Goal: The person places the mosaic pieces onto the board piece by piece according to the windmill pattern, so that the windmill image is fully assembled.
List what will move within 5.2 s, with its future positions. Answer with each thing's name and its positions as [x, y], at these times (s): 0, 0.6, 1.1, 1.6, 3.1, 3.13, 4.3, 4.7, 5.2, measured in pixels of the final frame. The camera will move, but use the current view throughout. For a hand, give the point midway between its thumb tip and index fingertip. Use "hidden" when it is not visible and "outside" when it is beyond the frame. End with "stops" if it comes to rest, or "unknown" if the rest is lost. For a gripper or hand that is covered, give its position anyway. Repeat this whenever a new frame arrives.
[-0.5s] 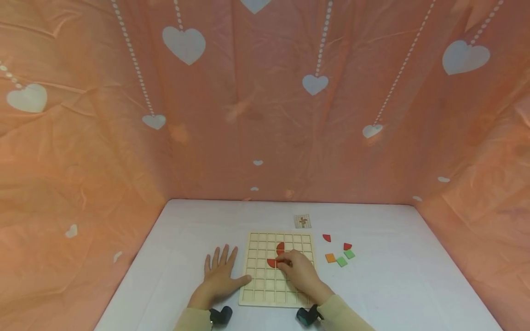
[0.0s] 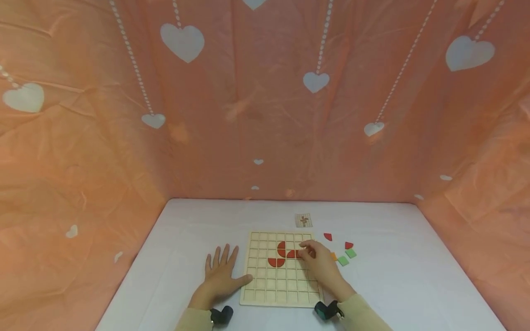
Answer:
red quarter-circle tile: [349, 246] hidden hidden [348, 245] [335, 241] [332, 241] [291, 260] [291, 262] [290, 264]
right hand: [296, 250] [329, 238] [330, 237] [345, 241] [330, 242] [327, 243] [284, 262] [284, 263] [298, 250]

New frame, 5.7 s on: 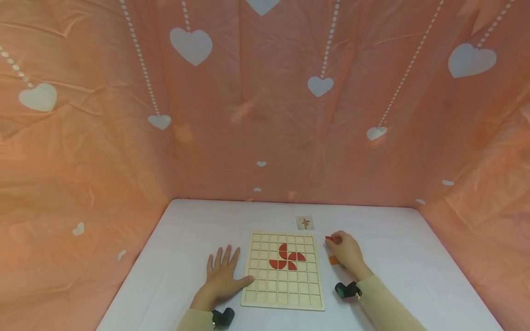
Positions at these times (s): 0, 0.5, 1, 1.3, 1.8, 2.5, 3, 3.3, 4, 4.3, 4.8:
red quarter-circle tile: [330, 238] [329, 238] [329, 238] [329, 238] [328, 238] [321, 238] [294, 267] [293, 272] stops
right hand: [326, 240] [327, 240] [327, 240] [327, 240] [326, 240] [317, 238] [291, 267] [288, 272] [286, 272] [285, 275] [288, 268]

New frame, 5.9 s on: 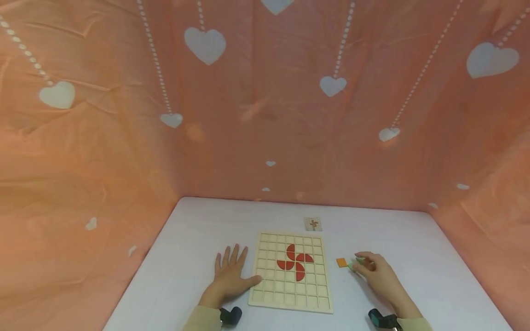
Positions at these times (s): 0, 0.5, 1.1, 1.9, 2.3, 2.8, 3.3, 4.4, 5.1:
green square tile: [353, 267] [353, 266] [353, 266] [354, 267] [350, 262] [303, 270] [289, 275] stops
right hand: [349, 260] [350, 263] [349, 265] [352, 267] [348, 263] [301, 270] [286, 274] [285, 276] [328, 257]

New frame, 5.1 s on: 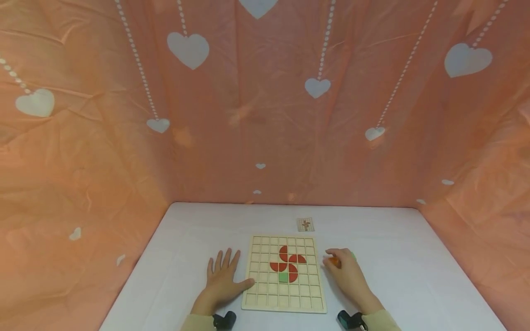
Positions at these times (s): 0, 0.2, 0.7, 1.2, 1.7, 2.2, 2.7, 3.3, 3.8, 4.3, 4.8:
orange square tile: [335, 261] [335, 262] [334, 261] [334, 262] [334, 264] [318, 265] [286, 284] [283, 288] stops
right hand: [321, 256] [324, 258] [325, 258] [328, 261] [329, 265] [313, 265] [280, 284] [277, 289] [280, 285] [322, 259] [346, 254]

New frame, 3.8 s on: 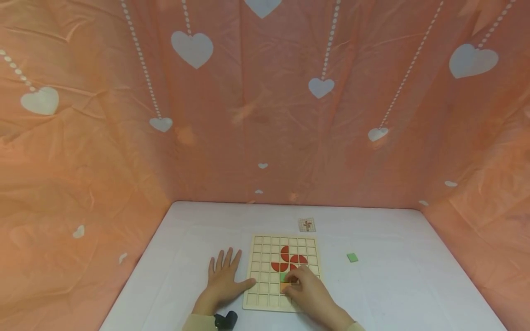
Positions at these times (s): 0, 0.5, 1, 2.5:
right hand: [281, 285] [323, 259] [348, 255] [351, 261]

